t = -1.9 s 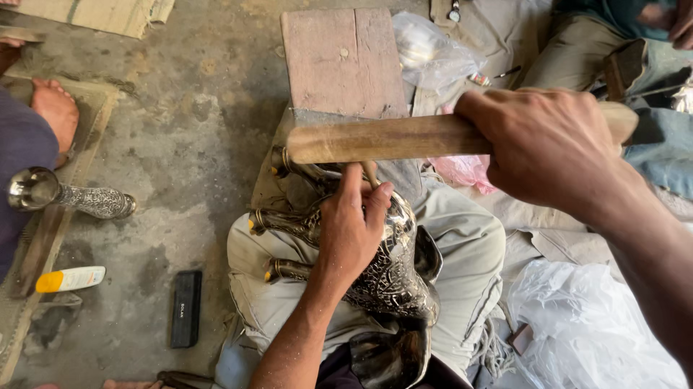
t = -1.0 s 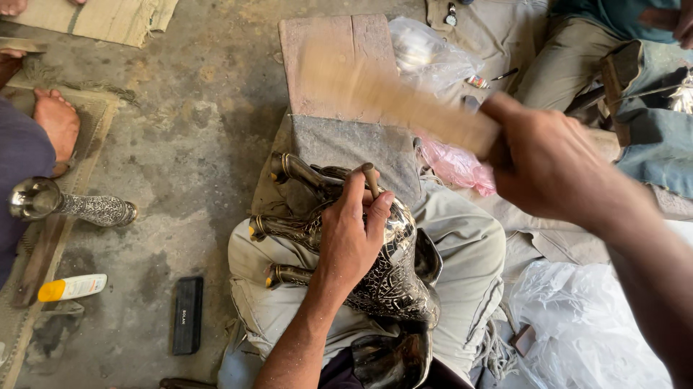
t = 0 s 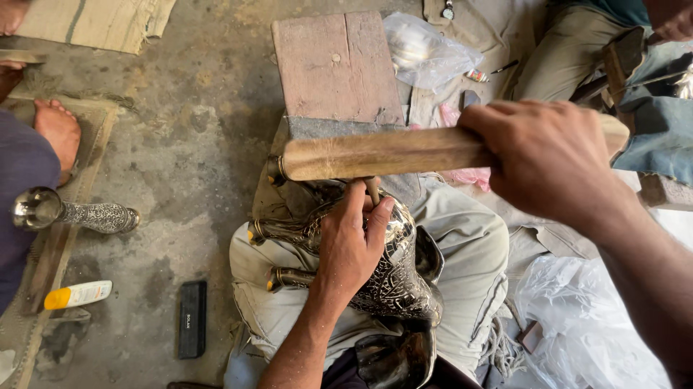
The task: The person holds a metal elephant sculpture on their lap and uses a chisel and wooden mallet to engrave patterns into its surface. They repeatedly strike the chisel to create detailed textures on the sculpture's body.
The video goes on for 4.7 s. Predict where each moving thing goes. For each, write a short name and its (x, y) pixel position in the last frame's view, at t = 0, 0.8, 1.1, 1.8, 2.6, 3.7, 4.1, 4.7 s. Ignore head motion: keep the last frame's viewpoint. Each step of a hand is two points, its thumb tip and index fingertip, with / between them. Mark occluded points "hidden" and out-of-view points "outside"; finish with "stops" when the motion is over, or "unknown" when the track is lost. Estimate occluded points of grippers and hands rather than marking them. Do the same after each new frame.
wooden mallet stick: (449, 149) (445, 146) (440, 127) (443, 166) (441, 153) (433, 177) (435, 169) (442, 195)
small metal chisel: (374, 191) (372, 192) (374, 192) (375, 206) (372, 208) (374, 217) (374, 220) (394, 228)
left hand: (387, 196)/(375, 181) (390, 201)/(380, 182) (390, 201)/(381, 184) (388, 209)/(380, 192) (391, 213)/(383, 197) (396, 221)/(387, 216) (397, 225)/(387, 227) (394, 233)/(386, 219)
right hand: (478, 140)/(474, 133) (498, 143)/(485, 130) (491, 161)/(475, 137) (489, 166)/(481, 156) (503, 158)/(496, 142) (507, 179)/(498, 162) (497, 187)/(491, 161) (502, 191)/(488, 187)

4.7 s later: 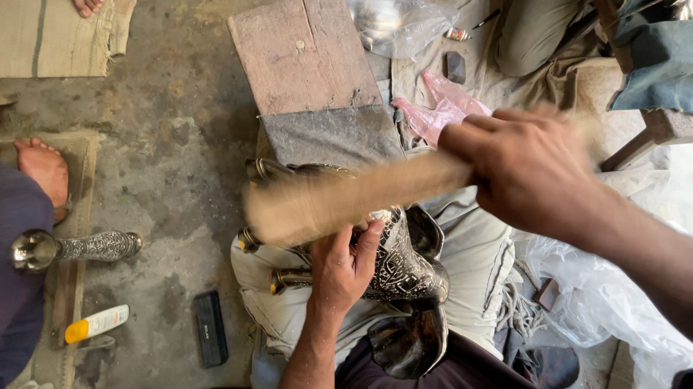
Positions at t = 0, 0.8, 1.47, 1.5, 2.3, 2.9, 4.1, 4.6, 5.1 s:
wooden mallet stick: (422, 176) (486, 222) (566, 179) (537, 194) (571, 178) (546, 189) (565, 181) (525, 209) (581, 177)
small metal chisel: (377, 220) (407, 227) (415, 226) (414, 226) (421, 221) (422, 218) (430, 214) stops
left hand: (378, 225)/(368, 212) (414, 247)/(412, 211) (419, 245)/(420, 214) (418, 245)/(419, 214) (422, 240)/(425, 206) (421, 240)/(428, 203) (427, 233)/(439, 196) stops
right hand: (482, 161)/(467, 160) (486, 244)/(496, 215) (525, 214)/(530, 201) (522, 213)/(530, 202) (514, 216)/(521, 207) (508, 219)/(521, 199) (512, 222)/(523, 209) (525, 221)/(525, 177) (516, 223)/(522, 212)

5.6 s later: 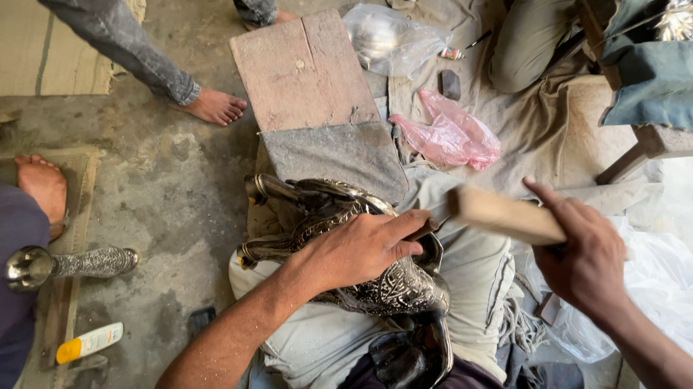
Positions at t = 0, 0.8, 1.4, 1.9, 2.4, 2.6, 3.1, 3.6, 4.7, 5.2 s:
wooden mallet stick: (527, 221) (495, 243) (524, 234) (560, 209) (517, 231) (531, 227) (526, 235) (560, 229) (505, 218) (492, 152)
small metal chisel: (422, 230) (422, 228) (429, 232) (428, 229) (424, 226) (424, 225) (425, 222) (425, 221) (393, 203) (391, 202)
left hand: (421, 252)/(429, 216) (426, 250)/(425, 216) (428, 255)/(431, 223) (426, 253)/(435, 216) (424, 247)/(432, 212) (424, 246)/(432, 210) (424, 245)/(436, 213) (423, 243)/(438, 210) (406, 223)/(404, 186) (401, 216)/(392, 195)
right hand: (542, 239)/(534, 188) (506, 254)/(492, 218) (523, 248)/(524, 208) (511, 245)/(523, 230) (512, 252)/(515, 203) (516, 251)/(520, 213) (520, 266)/(535, 220) (520, 281)/(532, 236) (484, 276)/(510, 244) (477, 225)/(504, 199)

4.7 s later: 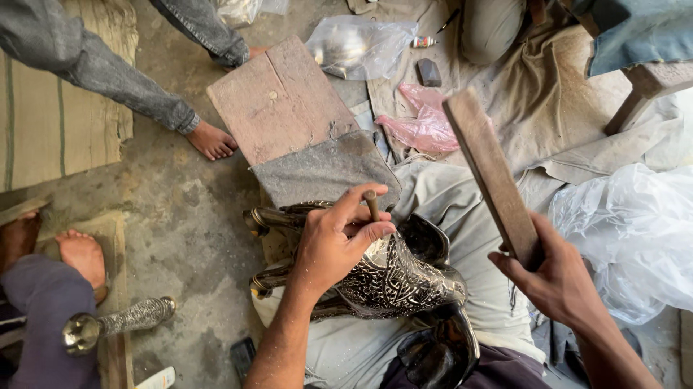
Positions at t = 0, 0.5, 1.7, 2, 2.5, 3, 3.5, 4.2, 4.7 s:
wooden mallet stick: (501, 194) (462, 136) (445, 140) (445, 175) (451, 175) (452, 146) (446, 163) (449, 164) (458, 170)
left hand: (391, 224)/(380, 190) (387, 218)/(375, 200) (391, 211)/(380, 189) (391, 210)/(380, 191) (387, 207)/(378, 190) (391, 210)/(382, 187) (388, 210)/(379, 193) stops
right hand: (493, 257)/(514, 219) (465, 210)/(486, 178) (487, 170)/(487, 150) (500, 177)/(489, 170) (506, 182)/(500, 173) (476, 202)/(484, 171) (492, 175)/(483, 159) (485, 158)/(485, 158) (500, 172)/(492, 163)

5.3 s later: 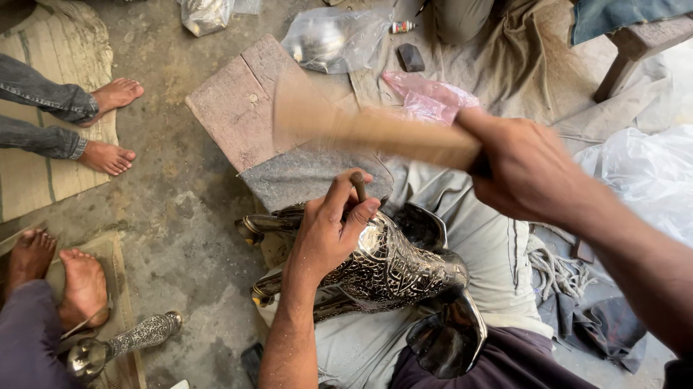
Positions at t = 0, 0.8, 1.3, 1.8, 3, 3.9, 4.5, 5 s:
wooden mallet stick: (422, 140) (429, 144) (413, 103) (472, 152) (507, 146) (502, 154) (523, 145) (530, 153)
small metal chisel: (361, 190) (362, 192) (357, 187) (340, 189) (391, 201) (392, 199) (391, 195) (391, 190)
left hand: (377, 200)/(369, 176) (375, 197)/(367, 169) (370, 198)/(363, 180) (360, 193)/(348, 181) (404, 209)/(394, 188) (404, 209)/(394, 184) (402, 206)/(392, 180) (401, 204)/(390, 182)
right hand: (478, 162)/(474, 153) (477, 132)/(469, 130) (451, 149)/(451, 121) (468, 212)/(487, 182) (497, 180)/(510, 161) (511, 181)/(508, 154) (503, 181)/(498, 146) (510, 186)/(513, 168)

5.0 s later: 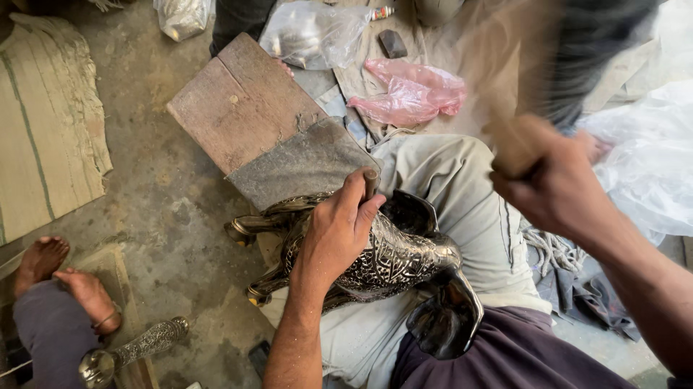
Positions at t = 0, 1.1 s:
wooden mallet stick: (511, 135) (495, 173)
small metal chisel: (370, 186) (283, 200)
left hand: (381, 200)/(369, 177) (307, 202)/(293, 193)
right hand: (493, 171)/(495, 152) (492, 217)/(522, 203)

